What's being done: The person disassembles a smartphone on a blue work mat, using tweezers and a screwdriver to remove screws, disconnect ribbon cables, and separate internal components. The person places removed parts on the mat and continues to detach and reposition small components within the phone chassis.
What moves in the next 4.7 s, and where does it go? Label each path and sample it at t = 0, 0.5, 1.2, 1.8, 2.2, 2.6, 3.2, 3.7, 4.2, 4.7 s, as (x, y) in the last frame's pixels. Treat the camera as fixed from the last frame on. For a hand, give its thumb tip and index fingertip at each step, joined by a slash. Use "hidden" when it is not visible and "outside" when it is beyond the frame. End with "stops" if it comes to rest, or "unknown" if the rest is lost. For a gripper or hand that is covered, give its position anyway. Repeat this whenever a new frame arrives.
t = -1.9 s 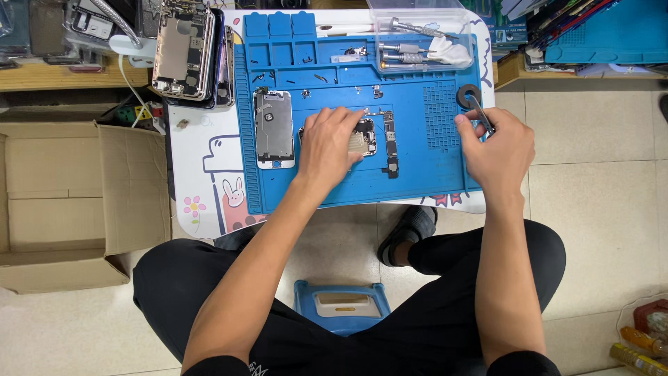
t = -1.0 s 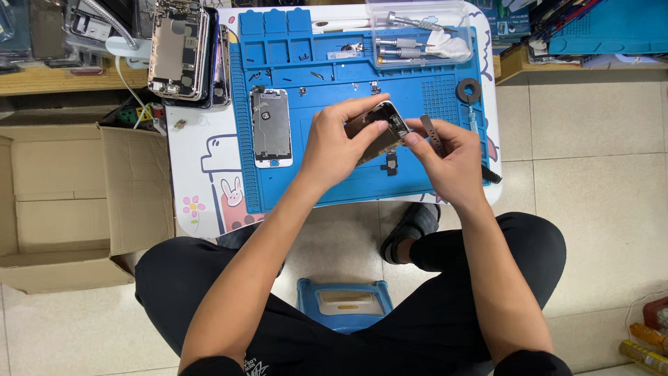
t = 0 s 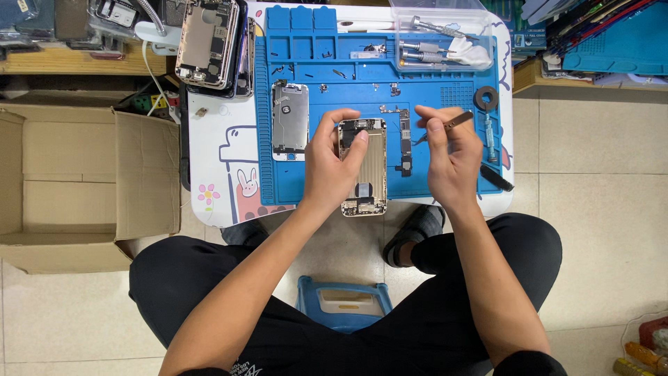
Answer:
curved metal tweezers: (447, 126) (433, 151) (418, 165) (410, 164) (408, 165) (410, 163) (414, 160) (409, 161) (409, 168) (410, 167)
left hand: (356, 137)/(356, 118) (357, 138)/(350, 124) (362, 141)/(361, 126) (367, 140)/(365, 125) (366, 140)/(366, 125) (367, 139)/(366, 126) stops
right hand: (435, 117)/(416, 108) (408, 140)/(410, 142) (396, 144)/(390, 145) (389, 145)/(384, 145) (388, 146)/(383, 144) (390, 146)/(387, 142) (395, 143)/(390, 136) (387, 143)/(385, 138) (386, 147)/(385, 145) (393, 146)/(389, 146)

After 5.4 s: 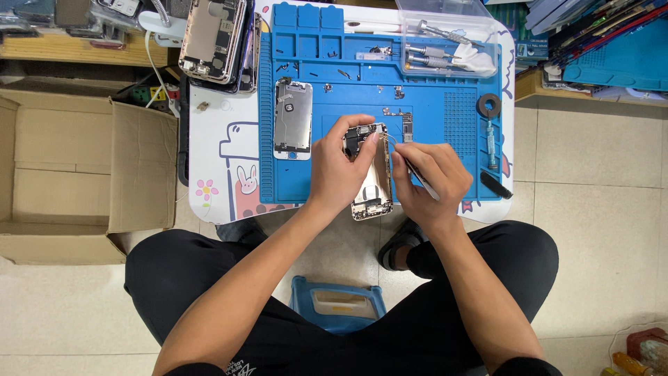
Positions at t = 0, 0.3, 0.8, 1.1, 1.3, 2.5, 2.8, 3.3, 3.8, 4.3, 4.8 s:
opened phone chassis: (368, 171) (369, 172) (369, 176) (371, 183) (372, 188) (371, 191) stops
curved metal tweezers: (414, 169) (415, 169) (418, 167) (429, 164) (433, 157) (431, 156) (433, 148) (432, 146) (432, 148) (442, 147) (446, 151)
left hand: (375, 138)/(373, 123) (377, 142)/(377, 125) (380, 146)/(381, 129) (386, 155)/(389, 138) (390, 162)/(393, 143) (393, 168)/(397, 147) stops
right hand: (396, 149)/(391, 149) (396, 149)/(392, 151) (397, 150)/(392, 154) (409, 153)/(401, 158) (414, 148)/(405, 161) (411, 147)/(409, 166) (413, 144)/(407, 166) (412, 144)/(405, 172) (412, 146)/(405, 173) (426, 144)/(409, 171) (431, 140)/(413, 161)

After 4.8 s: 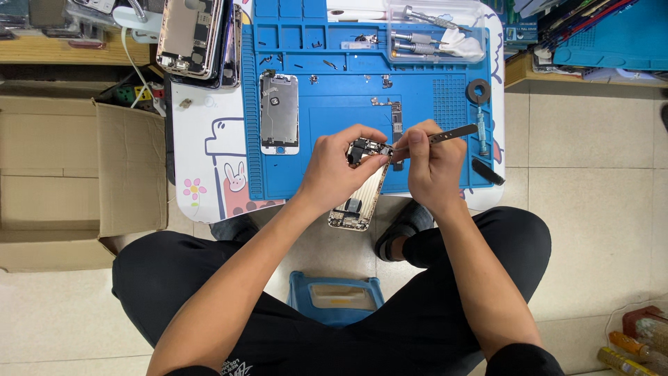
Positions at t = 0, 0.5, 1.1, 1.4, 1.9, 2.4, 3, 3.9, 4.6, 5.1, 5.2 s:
opened phone chassis: (359, 184) (358, 184) (355, 186) (355, 187) (364, 180) (358, 167) (356, 164) (353, 161) (356, 168) stops
curved metal tweezers: (434, 138) (434, 135) (429, 133) (427, 132) (441, 138) (403, 160) (386, 167) (388, 167) (433, 131) stops
left hand: (380, 160)/(386, 139) (381, 161)/(387, 141) (378, 161)/(385, 142) (378, 166)/(384, 146) (378, 154)/(385, 133) (357, 134)/(367, 111) (355, 135)/(361, 110) (351, 131)/(353, 106) (373, 127)/(377, 118) stops
right hand: (418, 127)/(402, 149) (414, 125)/(399, 152) (409, 124)/(397, 155) (405, 126)/(395, 157) (429, 126)/(404, 144) (384, 148)/(376, 141) (373, 148)/(364, 138) (375, 147)/(366, 139) (420, 121)/(404, 120) stops

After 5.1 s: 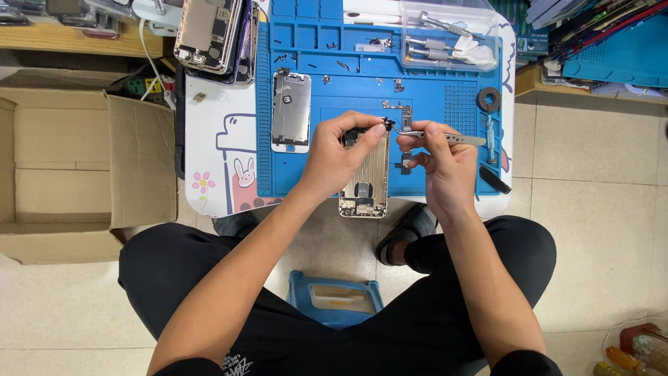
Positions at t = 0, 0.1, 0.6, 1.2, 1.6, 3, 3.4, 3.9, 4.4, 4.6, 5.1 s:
opened phone chassis: (364, 169) (365, 169) (360, 157) (358, 139) (380, 110) (358, 128) stops
curved metal tweezers: (441, 137) (441, 137) (469, 133) (400, 142) (412, 98) (464, 118) (432, 109) (420, 110) (413, 115) (412, 112) (405, 111)
small black camera module: (388, 123) (388, 125) (379, 108) (370, 98) (329, 63) (377, 105) (374, 96) stops
left hand: (383, 128)/(388, 123) (383, 130)/(387, 123) (376, 116)/(376, 110) (362, 104)/(363, 99) (321, 75)/(327, 65) (382, 114)/(371, 87) (378, 105)/(375, 93) (383, 98)/(383, 86) (383, 97)/(383, 88) (383, 97)/(382, 86) (380, 97)/(377, 85)
right hand: (431, 126)/(413, 125) (430, 126)/(413, 125) (465, 116)/(430, 136) (386, 137)/(385, 153) (405, 99)/(403, 100) (454, 111)/(435, 91) (481, 138)/(432, 80) (412, 109)/(407, 88) (398, 103)/(393, 89) stops

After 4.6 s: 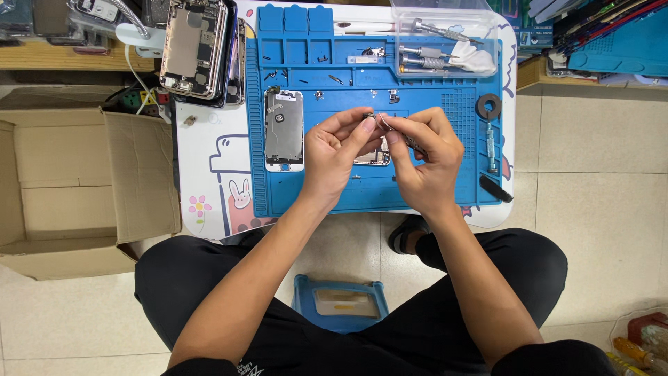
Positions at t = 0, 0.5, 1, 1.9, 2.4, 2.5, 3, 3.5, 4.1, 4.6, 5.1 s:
curved metal tweezers: (404, 139) (397, 137) (383, 139) (386, 124) (374, 112) (367, 97) (325, 70) (378, 88) (400, 131) (398, 137) (396, 137)
small black camera module: (372, 116) (367, 116) (359, 123) (356, 119) (348, 118) (349, 117) (350, 117) (354, 115) (365, 117) stops
left hand: (374, 122)/(373, 108) (371, 121)/(368, 107) (365, 127)/(362, 116) (364, 125)/(358, 109) (353, 123)/(351, 110) (354, 122)/(352, 108) (353, 121)/(356, 110) (359, 120)/(358, 104) (374, 124)/(370, 107) (372, 129)/(366, 110) (369, 129)/(365, 112)
right hand: (389, 128)/(383, 116) (385, 127)/(379, 113) (379, 128)/(373, 124) (387, 116)/(379, 116) (362, 99)/(355, 100) (351, 87)/(347, 89) (315, 65)/(317, 67) (367, 81)/(359, 79) (389, 124)/(385, 118) (384, 128)/(376, 122) (384, 127)/(375, 123)

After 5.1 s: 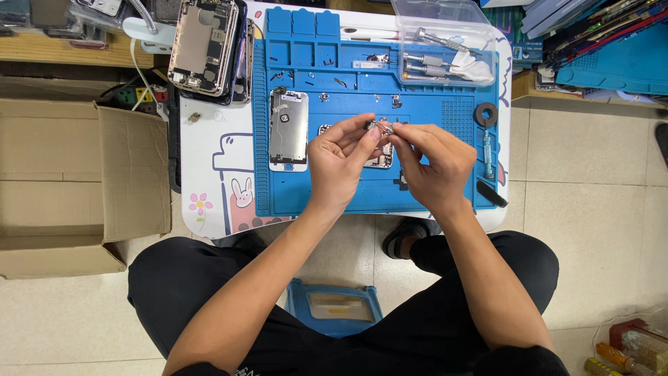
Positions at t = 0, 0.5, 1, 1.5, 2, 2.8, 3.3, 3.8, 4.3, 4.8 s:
curved metal tweezers: (407, 141) (408, 143) (407, 143) (406, 133) (362, 84) (363, 65) (427, 126) (423, 137) stops
small black camera module: (373, 125) (372, 127) (374, 127) (368, 128) (370, 132) (380, 125) (365, 120) (376, 122) (383, 120) (389, 127)
tiny silver metal bracket: (383, 127) (384, 129) (383, 124) (381, 120) (335, 79) hidden hidden hidden hidden hidden
left hand: (379, 132)/(375, 116) (380, 134)/(375, 117) (382, 134)/(375, 117) (375, 135)/(370, 117) (378, 136)/(377, 121) (384, 128)/(386, 115) (366, 127)/(368, 106) (374, 128)/(380, 106) (383, 125)/(389, 105) (385, 130)/(387, 111)
right hand: (395, 131)/(387, 126) (393, 130)/(386, 127) (392, 126)/(386, 124) (396, 121)/(387, 122) (346, 80)/(347, 79) (342, 59)/(344, 55) (405, 114)/(399, 116) (403, 123)/(396, 125) (402, 121)/(395, 123) (401, 126)/(390, 127)

